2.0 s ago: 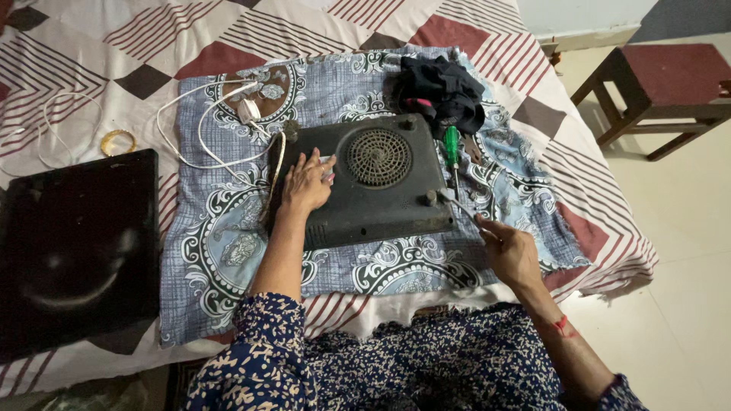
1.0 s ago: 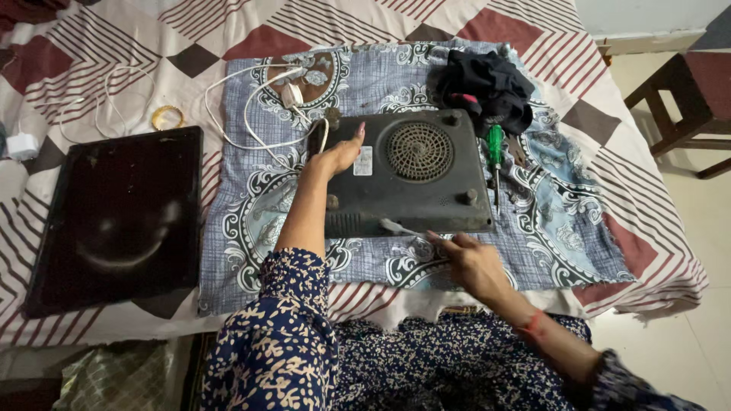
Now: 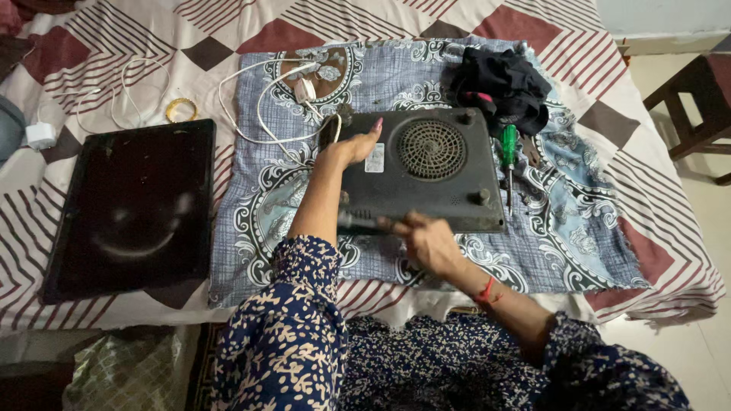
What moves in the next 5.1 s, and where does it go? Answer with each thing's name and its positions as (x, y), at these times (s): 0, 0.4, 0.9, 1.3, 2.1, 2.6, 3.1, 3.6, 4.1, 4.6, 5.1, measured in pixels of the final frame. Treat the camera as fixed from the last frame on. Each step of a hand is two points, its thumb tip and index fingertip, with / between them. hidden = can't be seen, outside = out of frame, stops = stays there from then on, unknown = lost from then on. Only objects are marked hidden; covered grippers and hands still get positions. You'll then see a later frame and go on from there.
grey toothbrush: (371, 224) (361, 216) (398, 216) (368, 207) (378, 153) (542, 157) (536, 191) stops
dark cloth with pink patch: (501, 88) (501, 88) (501, 88) (501, 88) (501, 88) (501, 88) (487, 83) (471, 60) (437, 141) (436, 148) (446, 138)
left hand: (378, 123)/(361, 137) (381, 124)/(368, 138) (380, 125)/(372, 149) (380, 122)/(371, 133) (320, 141)/(331, 136) (318, 164)/(318, 152) (336, 174)/(327, 161) (338, 173)/(329, 161) (369, 171)/(350, 153) (361, 172)/(346, 157) (362, 175)/(349, 157)
right hand: (405, 230)/(384, 215) (369, 240)/(354, 211) (435, 226)/(412, 209) (408, 232)/(383, 205) (399, 173)/(388, 158) (540, 162)/(547, 153) (504, 95)/(525, 65) (502, 28)/outside (411, 135)/(410, 104) (401, 165)/(408, 148) (421, 120)/(423, 102)

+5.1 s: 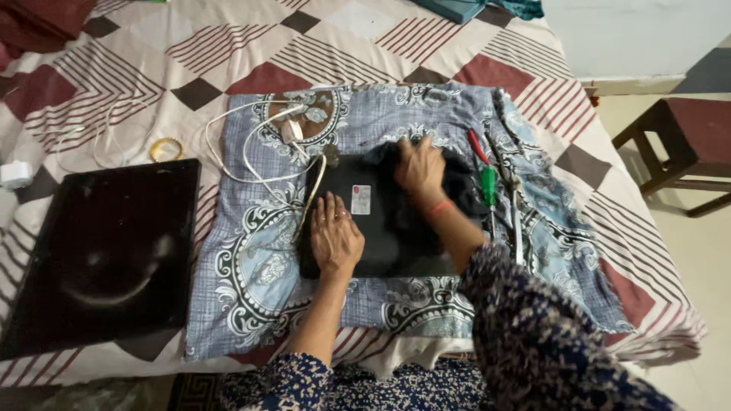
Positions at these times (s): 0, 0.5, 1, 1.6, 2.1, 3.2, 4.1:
dark cloth with pink patch: (428, 183) (413, 188) (420, 199) (386, 206) (382, 180) (383, 240) (499, 190)
left hand: (348, 214)/(335, 197) (349, 212)/(336, 198) (348, 212)/(335, 197) (298, 203)/(286, 183) (299, 205)/(286, 186) (308, 175)/(327, 175) (347, 208)/(335, 187)
right hand: (405, 161)/(407, 144) (381, 204)/(369, 183) (420, 173)/(425, 156) (367, 182)/(367, 148) (312, 172)/(322, 153) (365, 280)/(337, 277) (489, 181)/(479, 145)

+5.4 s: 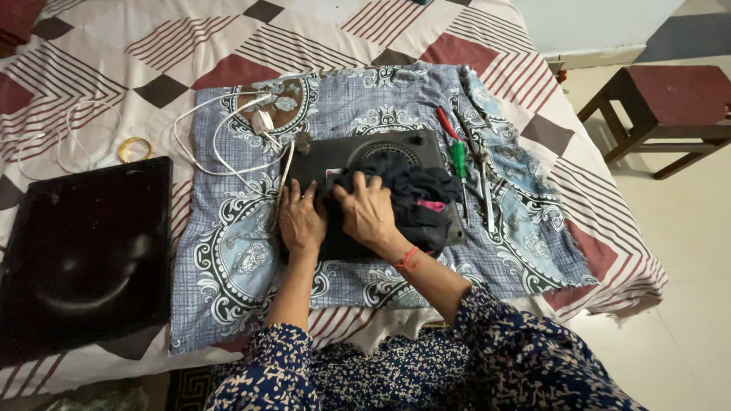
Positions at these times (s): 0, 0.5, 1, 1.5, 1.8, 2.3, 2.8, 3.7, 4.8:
black induction cooktop base: (371, 196) (371, 196) (371, 196) (371, 196) (371, 196) (371, 196) (371, 196) (374, 196) (375, 181)
dark cloth with pink patch: (400, 200) (447, 175) (426, 229) (434, 107) (419, 141) (408, 162) (486, 117) (475, 101) (475, 101)
left hand: (322, 199)/(313, 181) (316, 191)/(312, 181) (315, 192)/(313, 181) (316, 194)/(314, 183) (315, 195)/(312, 182) (314, 195)/(304, 182) (323, 191)/(285, 179) (321, 189)/(282, 183) (282, 163)/(273, 178)
right hand: (349, 207)/(337, 189) (447, 156)/(441, 125) (409, 254)/(386, 234) (439, 127)/(433, 87) (376, 154)/(384, 138) (364, 188)/(354, 172) (498, 103)/(506, 75) (455, 138)/(457, 129) (466, 161)/(463, 189)

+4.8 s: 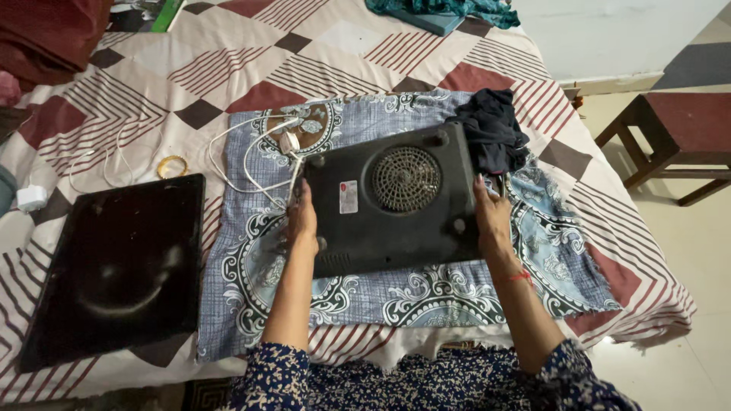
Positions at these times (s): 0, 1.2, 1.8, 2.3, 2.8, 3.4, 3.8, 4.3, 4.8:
black induction cooktop base: (391, 200) (386, 209) (363, 178) (369, 182) (360, 179) (368, 186) (362, 190) (372, 183) (374, 188)
grey toothbrush: (502, 210) (502, 210) (502, 210) (502, 210) (502, 210) (502, 210) (502, 210) (521, 204) (446, 193)
left hand: (304, 183)/(294, 197) (305, 208)/(303, 226) (290, 194)/(291, 193) (297, 202)/(301, 217) (303, 212)/(303, 210) (323, 237)/(316, 222) (325, 226)/(320, 221) (329, 233)/(315, 237) (346, 237)/(322, 235)
right hand: (479, 181)/(476, 208) (470, 204)/(478, 204) (452, 159)/(445, 150) (480, 211)/(480, 201) (451, 232)/(453, 217) (487, 223)/(491, 216) (499, 225)/(510, 209) (511, 217)/(517, 213) (444, 207)/(441, 197)

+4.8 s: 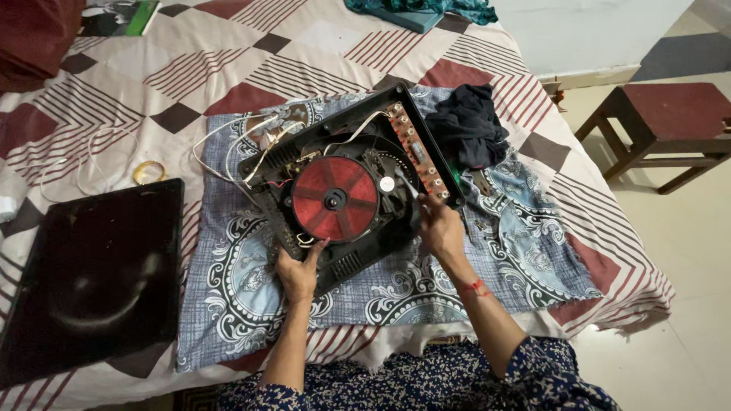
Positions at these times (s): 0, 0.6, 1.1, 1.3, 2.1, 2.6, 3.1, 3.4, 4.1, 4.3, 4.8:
right hand: (423, 206)/(421, 197) (427, 216)/(425, 202) (412, 204)/(411, 194) (430, 204)/(428, 194) (427, 218)/(424, 213) (430, 223)/(427, 206) (426, 210)/(425, 195) (420, 205)/(421, 191) (426, 223)/(420, 209) (433, 225)/(432, 201) (430, 228)/(429, 212)

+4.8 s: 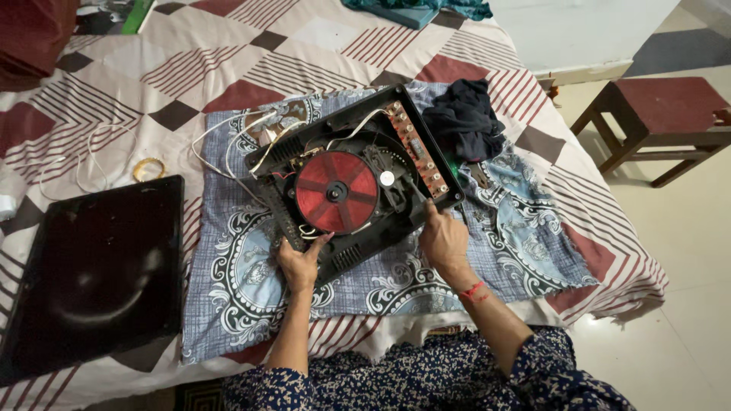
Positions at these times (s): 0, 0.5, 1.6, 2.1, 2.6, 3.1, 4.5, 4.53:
grey toothbrush: (423, 196) (409, 191) (419, 195) (410, 192) (413, 199) (408, 190) stops
left hand: (329, 234)/(304, 233) (328, 234)/(306, 235) (329, 233)/(306, 230) (339, 218)/(287, 193) (390, 229)/(394, 191) (389, 231)/(395, 194) (398, 223)/(397, 198) (397, 222)/(397, 199)
right hand: (429, 220)/(427, 204) (419, 207)/(417, 196) (429, 219)/(426, 201) (422, 206)/(417, 206) (421, 213)/(420, 205) (416, 202)/(415, 198) (413, 207)/(414, 205) (412, 206)/(413, 205)

